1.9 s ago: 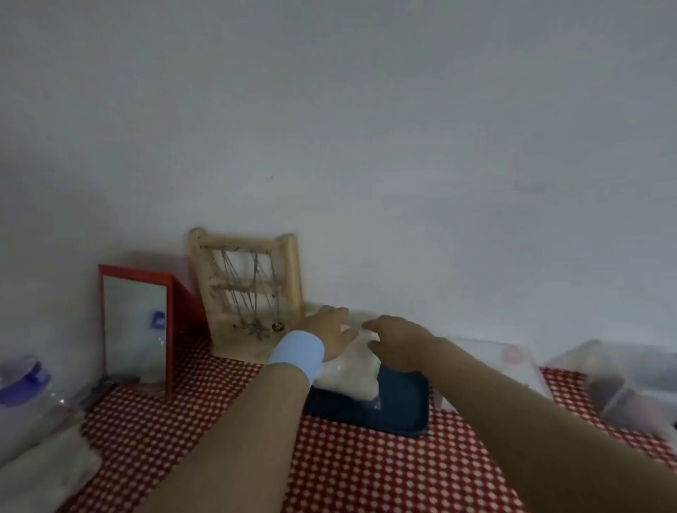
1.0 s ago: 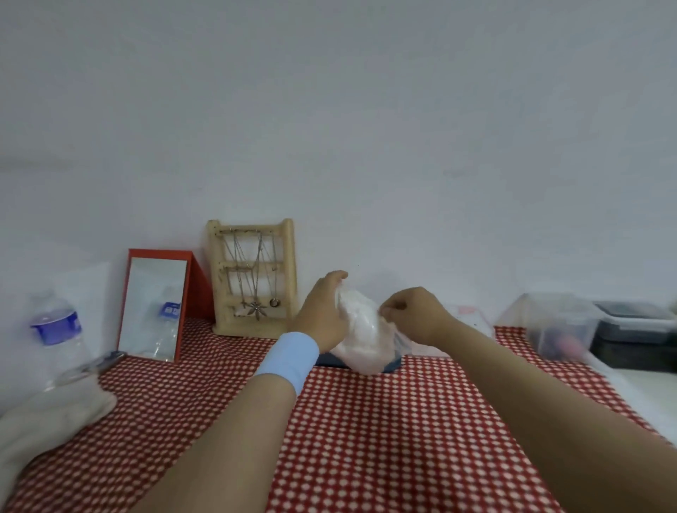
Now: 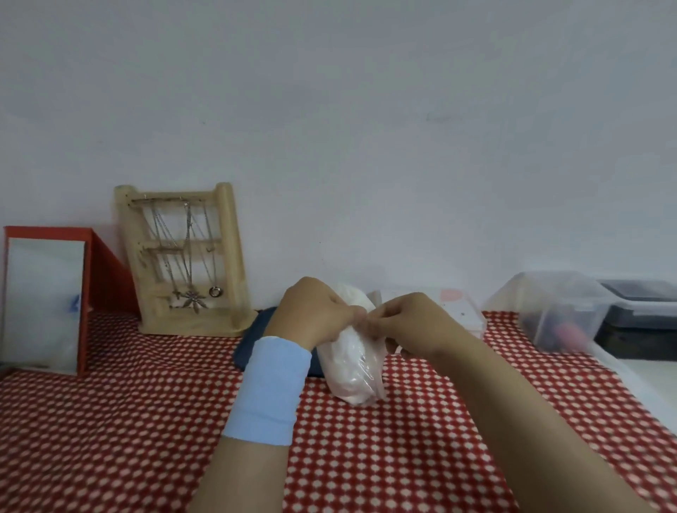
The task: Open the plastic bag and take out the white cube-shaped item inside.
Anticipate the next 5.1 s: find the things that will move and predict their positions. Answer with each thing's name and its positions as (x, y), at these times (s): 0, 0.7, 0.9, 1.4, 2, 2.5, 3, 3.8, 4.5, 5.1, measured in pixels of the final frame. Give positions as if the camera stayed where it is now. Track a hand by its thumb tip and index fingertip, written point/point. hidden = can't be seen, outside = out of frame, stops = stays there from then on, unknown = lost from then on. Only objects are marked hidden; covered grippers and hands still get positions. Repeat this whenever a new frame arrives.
clear plastic bag: (353, 352) (357, 352) (361, 351) (363, 347) (361, 335) (364, 350) (385, 364) (341, 385) (367, 377) (343, 397)
bunch of white cotton pads: (350, 356) (346, 358) (355, 358) (369, 344) (356, 332) (357, 356) (410, 357) (529, 452) (517, 434) (517, 434)
left hand: (361, 308)/(342, 325) (353, 307)/(331, 316) (355, 305)/(335, 316) (358, 293)/(360, 305) (371, 363)/(367, 273) (379, 376)/(382, 293) (379, 395)/(398, 301) (470, 408)/(462, 386) (408, 409)/(380, 342) (325, 345)/(315, 338)
right hand: (361, 323)/(366, 336) (373, 311)/(369, 324) (390, 304)/(391, 320) (390, 302)/(389, 296) (387, 311)/(385, 288) (373, 339)/(374, 319) (416, 348)/(420, 334) (507, 387)/(480, 347) (452, 353)/(443, 344) (371, 368)/(343, 330)

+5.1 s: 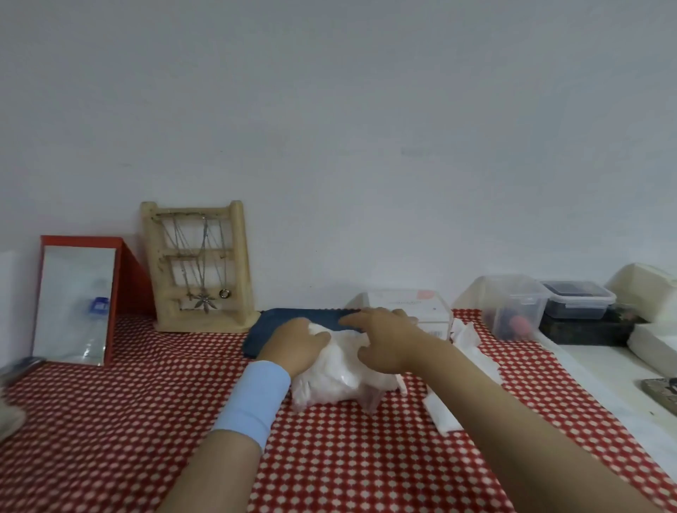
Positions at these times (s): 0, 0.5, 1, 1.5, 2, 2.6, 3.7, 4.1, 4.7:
clear plastic bag: (338, 372) (348, 365) (332, 360) (300, 358) (296, 358) (306, 360) (301, 368) stops
bunch of white cotton pads: (468, 370) (468, 370) (468, 370) (468, 370) (468, 370) (468, 370) (444, 393) (465, 390) (472, 398)
left hand: (324, 331)/(315, 328) (326, 308)/(327, 307) (311, 319)/(317, 329) (303, 311)/(300, 302) (303, 400)/(294, 306) (303, 368)/(301, 327) (434, 416)/(422, 339) (468, 390)/(443, 329) (470, 366)/(449, 327)
right hand: (361, 346)/(339, 319) (347, 311)/(339, 312) (378, 340)/(366, 340) (322, 359)/(312, 330) (302, 366)/(310, 352) (309, 350)/(310, 342) (431, 376)/(425, 365) (449, 330)/(456, 318) (457, 335)/(449, 331)

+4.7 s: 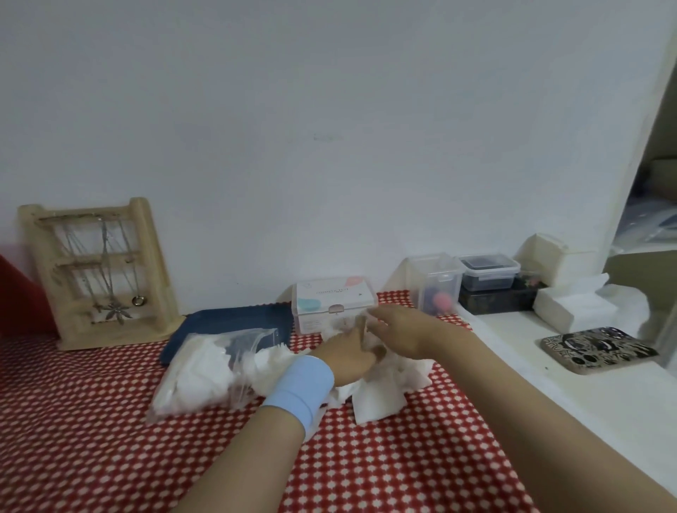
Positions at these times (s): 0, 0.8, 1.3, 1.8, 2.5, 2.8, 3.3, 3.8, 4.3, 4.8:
clear plastic bag: (212, 372) (207, 377) (236, 345) (234, 321) (243, 320) (247, 326) (238, 356) (235, 347) (221, 346) (218, 344)
bunch of white cotton pads: (383, 379) (315, 364) stops
left hand: (384, 347)/(369, 311) (212, 332)/(210, 337) (262, 308)/(246, 267) (242, 276)/(231, 268) (247, 287)/(242, 289) (227, 287)/(239, 282) (250, 329)/(245, 326) (248, 328)/(243, 325) (213, 312)/(226, 318) (223, 380)/(224, 309)
right hand: (372, 319)/(369, 315) (243, 343)/(231, 330) (255, 295)/(258, 294) (251, 280)/(254, 282) (247, 286)/(253, 276) (254, 295)/(259, 277) (283, 337)/(254, 323) (262, 307)/(259, 305) (245, 358)/(224, 331) (227, 354)/(232, 346)

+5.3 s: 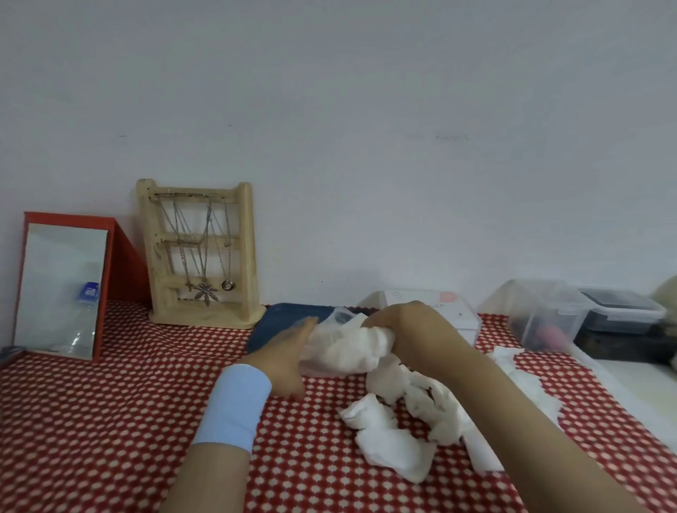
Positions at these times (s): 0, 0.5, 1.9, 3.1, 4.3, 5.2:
clear plastic bag: (328, 344) (309, 346) (330, 365) (342, 327) (370, 312) (415, 295)
left hand: (307, 386)/(319, 315) (399, 366)/(407, 339) (352, 330)/(356, 305) (341, 308)/(332, 266) (346, 312)/(350, 317) (399, 279)/(397, 239)
right hand: (392, 336)/(358, 325) (416, 341)/(409, 334) (358, 330)/(347, 304) (351, 281)/(351, 281) (450, 307)/(448, 324) (440, 262)/(428, 272)

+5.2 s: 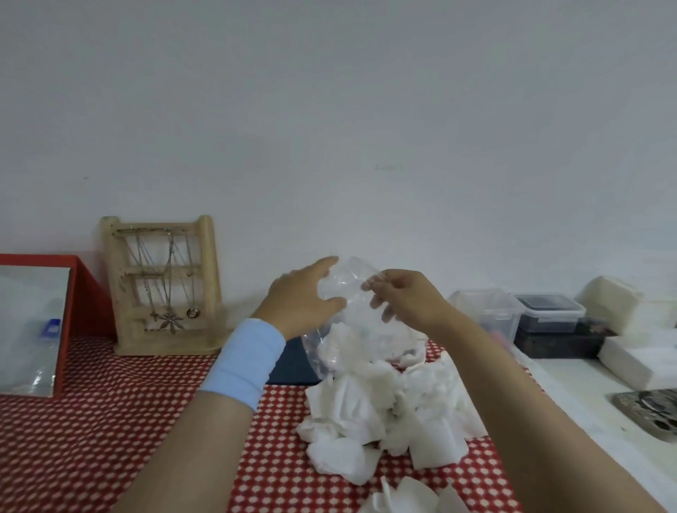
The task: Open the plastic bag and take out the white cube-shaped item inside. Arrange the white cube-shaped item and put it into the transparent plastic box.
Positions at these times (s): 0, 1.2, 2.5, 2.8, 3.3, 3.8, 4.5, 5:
clear plastic bag: (349, 312) (515, 390) (531, 372) stops
bunch of white cotton pads: (389, 410) (389, 410) (396, 412) (395, 416) (398, 432) (394, 425) stops
transparent plastic box with hinged lid: (397, 336) (397, 336) (397, 336) (397, 336) (397, 336) (397, 336) (384, 337) (381, 337)
left hand: (341, 298)/(339, 262) (514, 371)/(499, 358) (421, 390)/(405, 387) (411, 426)/(401, 373) (404, 456)/(394, 401) (408, 368)/(402, 352) (367, 327)/(368, 306) (356, 336)/(364, 314)
right hand: (375, 281)/(367, 290) (517, 367)/(507, 353) (427, 382)/(421, 356) (414, 393)/(417, 373) (389, 408)/(401, 393) (463, 363)/(463, 364) (391, 337)/(384, 315) (388, 330)/(395, 323)

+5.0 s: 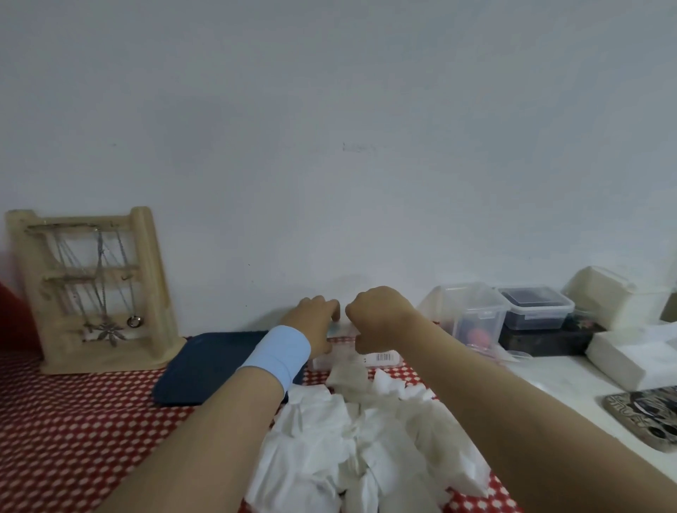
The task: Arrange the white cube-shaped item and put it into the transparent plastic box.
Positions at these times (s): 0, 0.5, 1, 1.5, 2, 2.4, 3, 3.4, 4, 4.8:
transparent plastic box with hinged lid: (353, 344) (354, 334) (350, 341) (343, 354) stops
white square cotton pad: outside outside outside outside outside outside (333, 371) (335, 327) (301, 324) (297, 321)
white square cotton pad: (347, 377) (347, 377) (347, 377) (347, 377) (347, 377) (347, 377) (347, 377) (347, 377) (347, 377) (329, 342)
left hand: (325, 342)/(335, 316) (307, 318)/(301, 310) (303, 346)/(313, 315) (315, 333)/(322, 318) (342, 500)/(340, 508) outside (302, 418)/(320, 411) (319, 327)/(325, 329) (288, 338)/(295, 327) (278, 329)/(283, 325)
right hand: (361, 335)/(369, 326) (380, 277)/(393, 285) (368, 345)/(356, 313) (344, 360)/(354, 362) (355, 486)/(340, 476) outside (324, 414)/(331, 403) (336, 337)/(342, 340) (335, 354)/(330, 353) (315, 338)/(316, 335)

